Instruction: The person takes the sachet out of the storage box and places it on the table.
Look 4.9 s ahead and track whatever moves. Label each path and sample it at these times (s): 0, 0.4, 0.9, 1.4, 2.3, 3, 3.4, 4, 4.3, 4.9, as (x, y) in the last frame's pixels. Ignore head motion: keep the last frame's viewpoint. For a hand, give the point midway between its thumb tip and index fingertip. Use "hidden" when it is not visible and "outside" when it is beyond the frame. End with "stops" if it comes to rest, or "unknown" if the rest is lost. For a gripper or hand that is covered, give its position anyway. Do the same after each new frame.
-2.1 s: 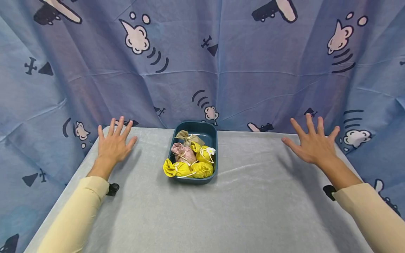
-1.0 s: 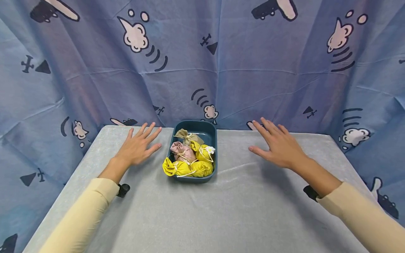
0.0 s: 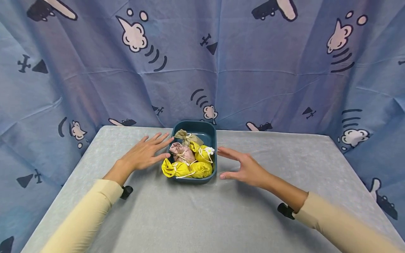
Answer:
yellow drawstring sachet: (200, 169) (200, 169) (200, 169) (200, 169) (199, 169) (202, 163) (208, 154) (241, 149) (253, 150) (258, 154)
right hand: (225, 162) (213, 169) (208, 171) (204, 171) (204, 164) (209, 154) (216, 144) (249, 139) (261, 140) (268, 143)

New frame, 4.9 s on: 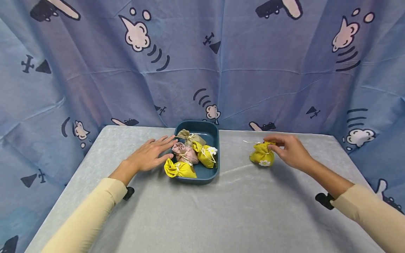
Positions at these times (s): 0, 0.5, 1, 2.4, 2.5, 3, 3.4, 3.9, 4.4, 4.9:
yellow drawstring sachet: (206, 155) (206, 155) (206, 155) (206, 155) (206, 155) (203, 155) (205, 155) (206, 155) (209, 149) (217, 143)
right hand: (272, 143) (264, 139) (240, 139) (202, 149) (202, 149) (202, 149) (205, 147) (210, 145) (214, 139) (223, 132)

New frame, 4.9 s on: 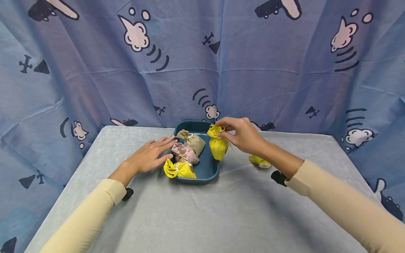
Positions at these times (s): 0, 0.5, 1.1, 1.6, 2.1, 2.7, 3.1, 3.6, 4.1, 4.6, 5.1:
yellow drawstring sachet: (218, 143) (230, 139) (242, 146) (243, 153) (241, 156) (233, 157) stops
right hand: (223, 132) (237, 127) (249, 134) (250, 142) (250, 146) (240, 143) (223, 147) (196, 160) (179, 171) stops

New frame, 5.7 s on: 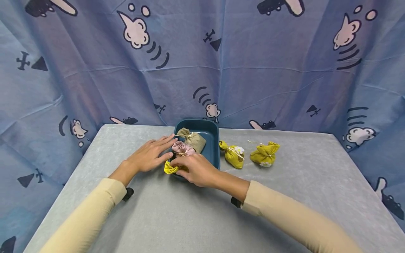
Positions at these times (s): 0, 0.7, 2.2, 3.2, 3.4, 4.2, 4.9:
yellow drawstring sachet: (171, 168) (184, 166) (230, 153) (256, 167) (260, 171) (261, 172) (258, 168)
right hand: (180, 170) (189, 162) (233, 141) (263, 157) (267, 161) (267, 158) (221, 156)

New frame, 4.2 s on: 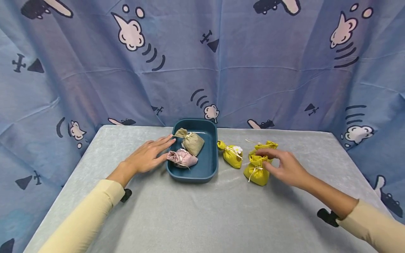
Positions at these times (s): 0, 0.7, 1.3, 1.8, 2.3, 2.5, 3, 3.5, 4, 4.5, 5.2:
yellow drawstring sachet: (257, 171) (250, 167) stops
pink drawstring sachet: (182, 159) (182, 159) (182, 159) (182, 159) (170, 158) (170, 158) (172, 158) (180, 156) (185, 153) (197, 151) (221, 150)
right hand: (265, 158) (219, 155) (192, 156) (182, 157) (180, 159) (179, 159) (180, 158) (187, 150) (191, 147) (204, 142) (229, 140)

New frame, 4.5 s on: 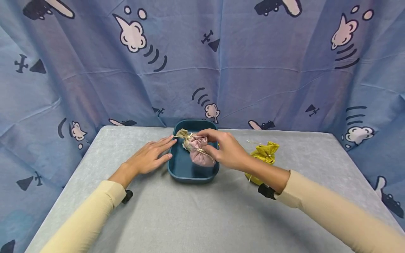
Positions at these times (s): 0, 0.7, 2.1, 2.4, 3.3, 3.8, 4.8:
pink drawstring sachet: (201, 152) (225, 151) (235, 170) (234, 172) (228, 180) stops
right hand: (206, 143) (231, 141) (242, 161) (237, 164) (217, 145) (202, 136) (188, 132)

